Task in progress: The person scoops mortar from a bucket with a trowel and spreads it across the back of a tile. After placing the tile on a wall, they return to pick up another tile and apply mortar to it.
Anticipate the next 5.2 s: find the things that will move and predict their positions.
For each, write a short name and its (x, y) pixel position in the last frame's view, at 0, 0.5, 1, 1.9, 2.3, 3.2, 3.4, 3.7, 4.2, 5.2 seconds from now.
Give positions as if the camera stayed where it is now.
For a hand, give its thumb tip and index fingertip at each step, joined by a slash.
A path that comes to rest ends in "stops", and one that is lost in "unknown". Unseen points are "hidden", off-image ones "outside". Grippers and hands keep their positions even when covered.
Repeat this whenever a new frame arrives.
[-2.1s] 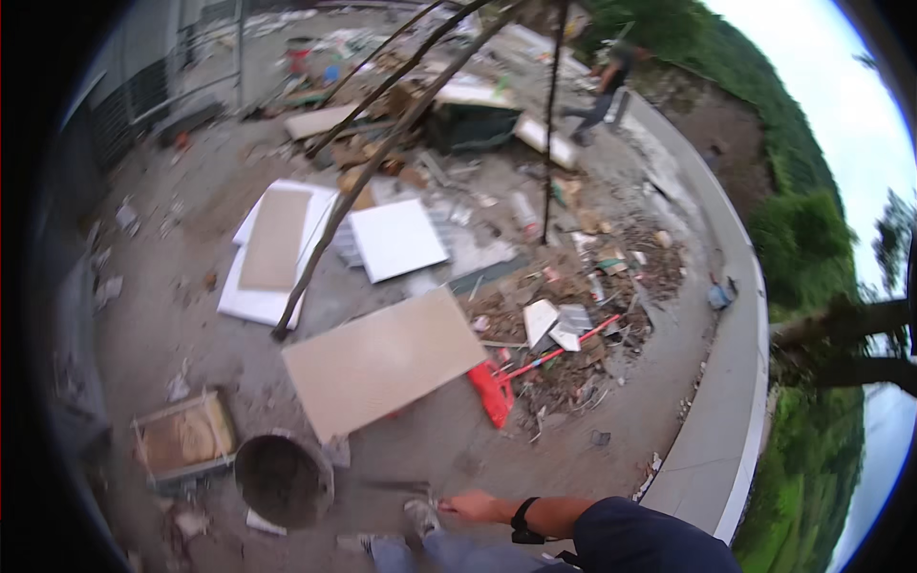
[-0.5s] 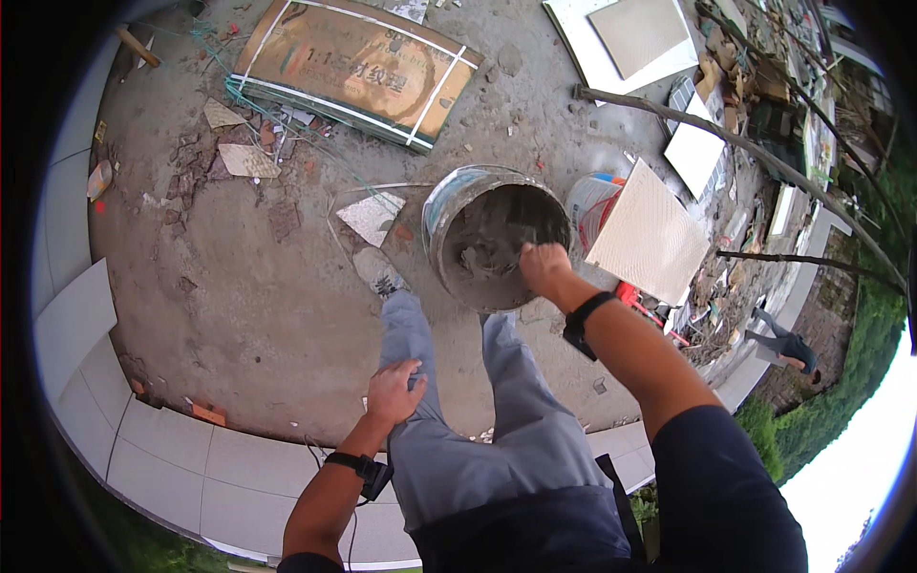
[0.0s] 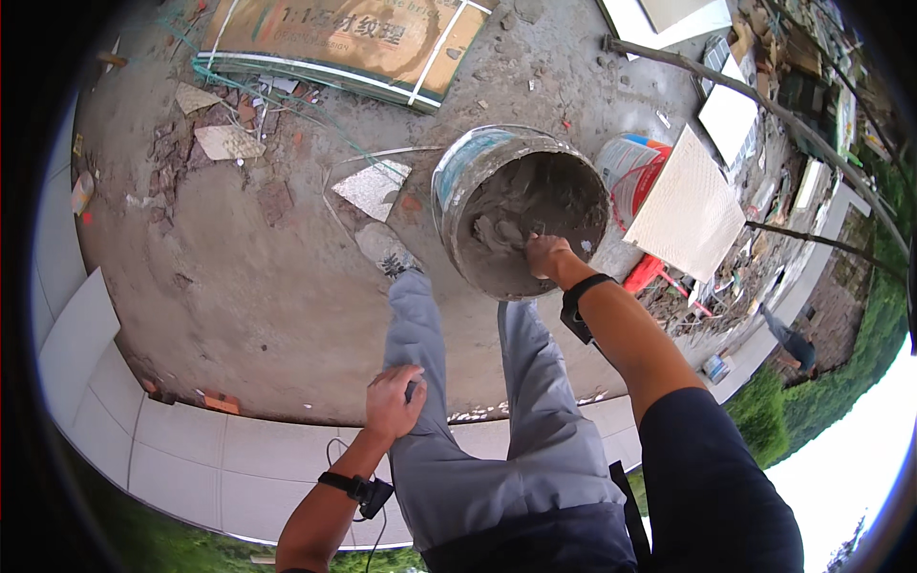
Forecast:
steel trowel with red handle: (519, 238) (484, 231) (480, 217) (590, 268) (704, 247) (522, 205) (511, 194) (500, 189) (518, 214) (684, 276)
left hand: (422, 385)/(419, 372) (415, 384)/(414, 374) (425, 382)/(424, 371) (466, 379)/(460, 370) (465, 372)/(460, 362) (423, 380)/(420, 368) (405, 380)/(404, 367) (405, 377)/(403, 364) (449, 385)/(443, 375) (459, 382)/(451, 372)
right hand: (540, 266)/(536, 241) (493, 262)/(495, 257) (481, 241)/(485, 236) (620, 348)/(627, 321) (679, 309)/(687, 306) (522, 239)/(531, 236) (514, 228)/(524, 218) (499, 226)/(508, 218) (529, 275)/(535, 264) (652, 339)/(658, 330)

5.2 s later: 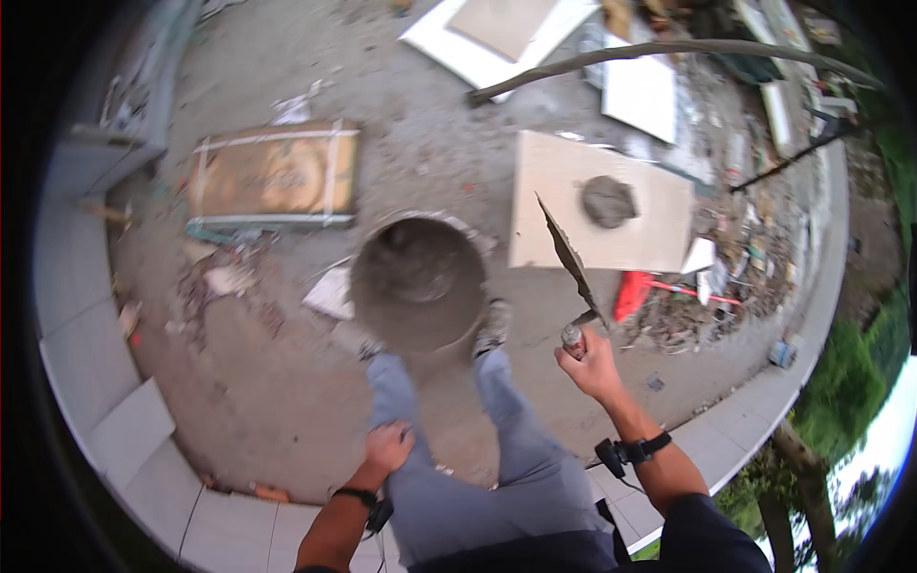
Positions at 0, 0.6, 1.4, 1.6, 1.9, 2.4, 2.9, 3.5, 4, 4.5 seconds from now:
steel trowel with red handle: (572, 272) (416, 271) (440, 307) (568, 311) (632, 250) (432, 278) (411, 283) (452, 307) (639, 248) (420, 287)
left hand: (409, 435)/(405, 428) (350, 435)/(349, 425) (396, 442)/(393, 437) (404, 442)/(400, 436) (415, 434)/(410, 429) (388, 436)/(386, 429) (344, 432)/(345, 424) (400, 436)/(399, 430) (403, 435)/(400, 429) (378, 440)/(377, 432)
right hand: (558, 351)/(567, 339) (426, 296)/(435, 289) (492, 370)/(502, 357) (582, 368)/(595, 356) (629, 315)/(638, 310) (456, 302)/(465, 296) (417, 295)/(428, 291) (504, 350)/(515, 337) (644, 314)/(653, 310) (434, 313)/(447, 316)

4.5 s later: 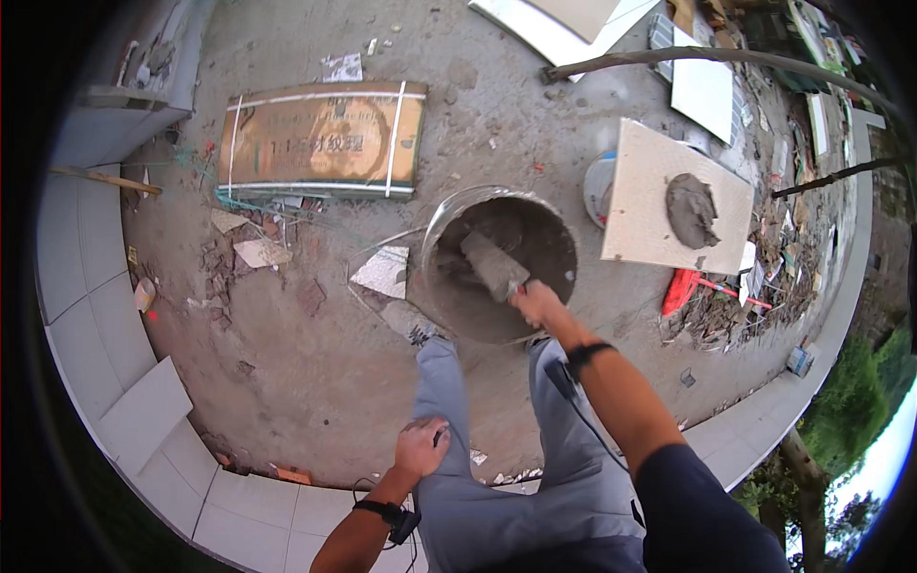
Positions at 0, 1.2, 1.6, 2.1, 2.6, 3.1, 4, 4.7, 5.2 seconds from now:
steel trowel with red handle: (499, 271) (720, 251) (531, 310) (573, 366) (562, 345) (639, 366) (668, 356) (687, 227) (733, 242)
left hand: (445, 435)/(444, 426) (497, 429)/(482, 414) (457, 447)/(448, 436) (408, 453)/(404, 442) (427, 453)/(422, 442) (590, 316)/(585, 316) (587, 254)/(589, 262) (463, 445)/(450, 448) (430, 446)/(427, 447)
right hand: (514, 299)/(524, 303) (717, 312)/(723, 306) (575, 346)/(580, 337) (620, 411)/(617, 395) (581, 385)/(587, 380) (637, 407)/(643, 413) (671, 398)/(673, 403) (687, 254)/(671, 270) (725, 265)/(724, 276)

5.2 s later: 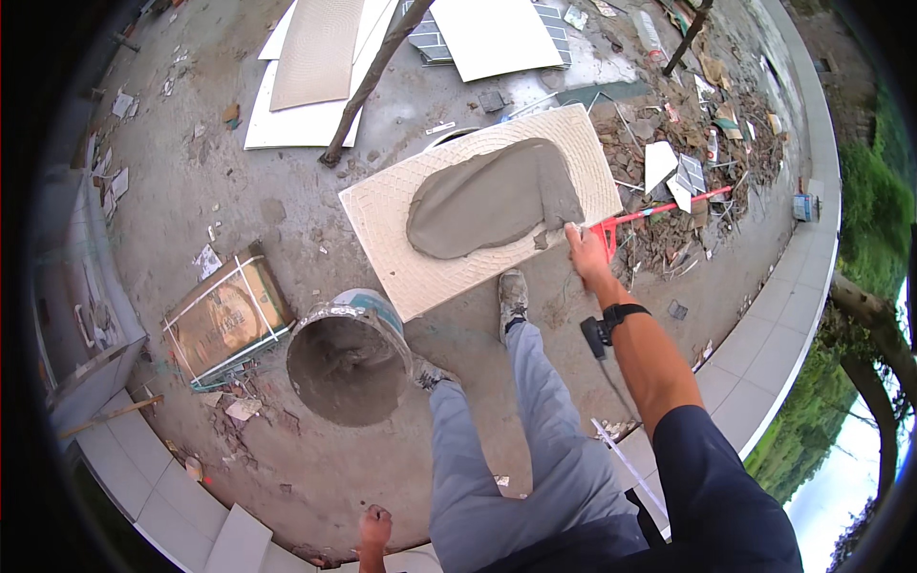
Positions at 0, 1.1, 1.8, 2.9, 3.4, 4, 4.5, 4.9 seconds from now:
steel trowel with red handle: (559, 198) (494, 268) (424, 269) (575, 199) (475, 271) (595, 215) (580, 211) (565, 284)
left hand: (383, 513)/(384, 515) (411, 491)/(416, 495) (427, 491)/(433, 494) (475, 431)/(481, 436) (487, 453)/(492, 455) (464, 489)/(469, 491) (494, 429)/(498, 433) (485, 445)/(488, 449)
right hand: (560, 232)/(575, 239) (512, 298)/(526, 291) (450, 291)/(460, 304) (601, 225)/(610, 221) (505, 279)/(512, 291) (632, 234)/(639, 226) (578, 255)/(584, 261) (589, 331)/(591, 328)

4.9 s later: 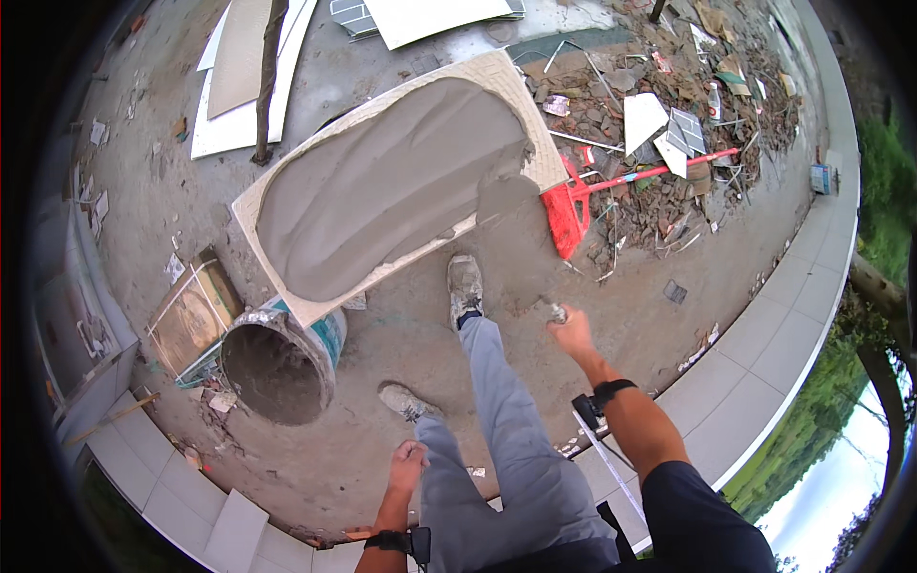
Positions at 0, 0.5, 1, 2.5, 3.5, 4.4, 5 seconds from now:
steel trowel with red handle: (524, 262) (451, 303) (415, 314) (347, 238) (377, 306) (308, 267) (349, 332)
left hand: (421, 447)/(424, 452) (414, 468)/(418, 472) (431, 466)/(436, 467) (427, 469)/(431, 469) (416, 451)/(421, 450) (424, 454)/(430, 454) (407, 448)/(414, 447)
right hand: (552, 322)/(557, 318) (510, 325)/(512, 318) (481, 342)/(480, 331) (390, 257)/(411, 226) (412, 301)/(434, 275) (336, 286)/(367, 265) (386, 350)/(416, 327)

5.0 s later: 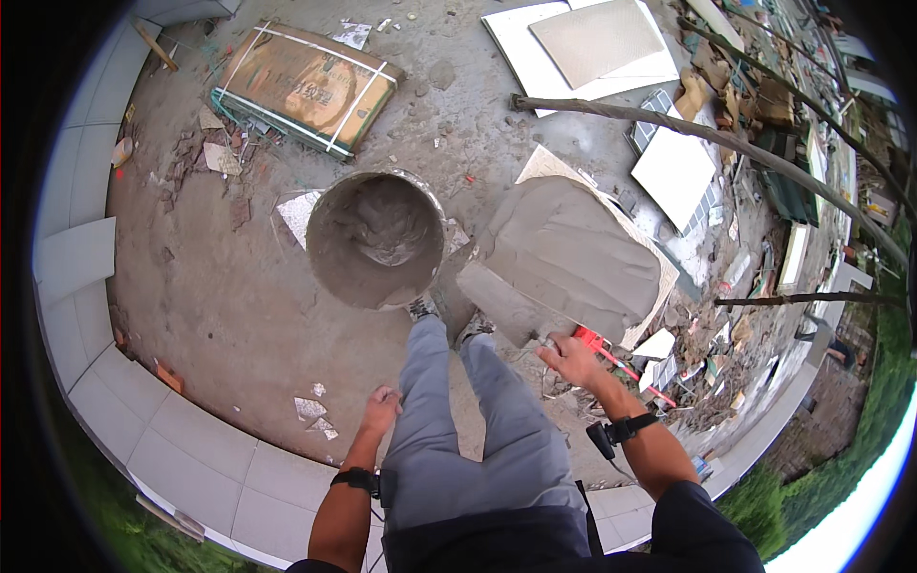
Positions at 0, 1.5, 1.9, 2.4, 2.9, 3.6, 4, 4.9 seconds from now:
steel trowel with red handle: (507, 308) (579, 276) (530, 219) (500, 204) (545, 172) (500, 182) (550, 214) (520, 297)
left hand: (398, 394)/(401, 398) (386, 386)/(389, 390) (392, 387)/(396, 390) (379, 381)/(382, 386) (371, 370)/(373, 372) (372, 371)/(372, 377) (366, 380)/(367, 385) (384, 379)/(385, 384)
right hand: (540, 350)/(555, 353) (575, 314)/(576, 327) (533, 250)/(517, 265) (504, 240)/(505, 259) (551, 190)/(541, 209) (498, 222)/(509, 233) (541, 266)/(556, 273) (526, 341)/(534, 343)

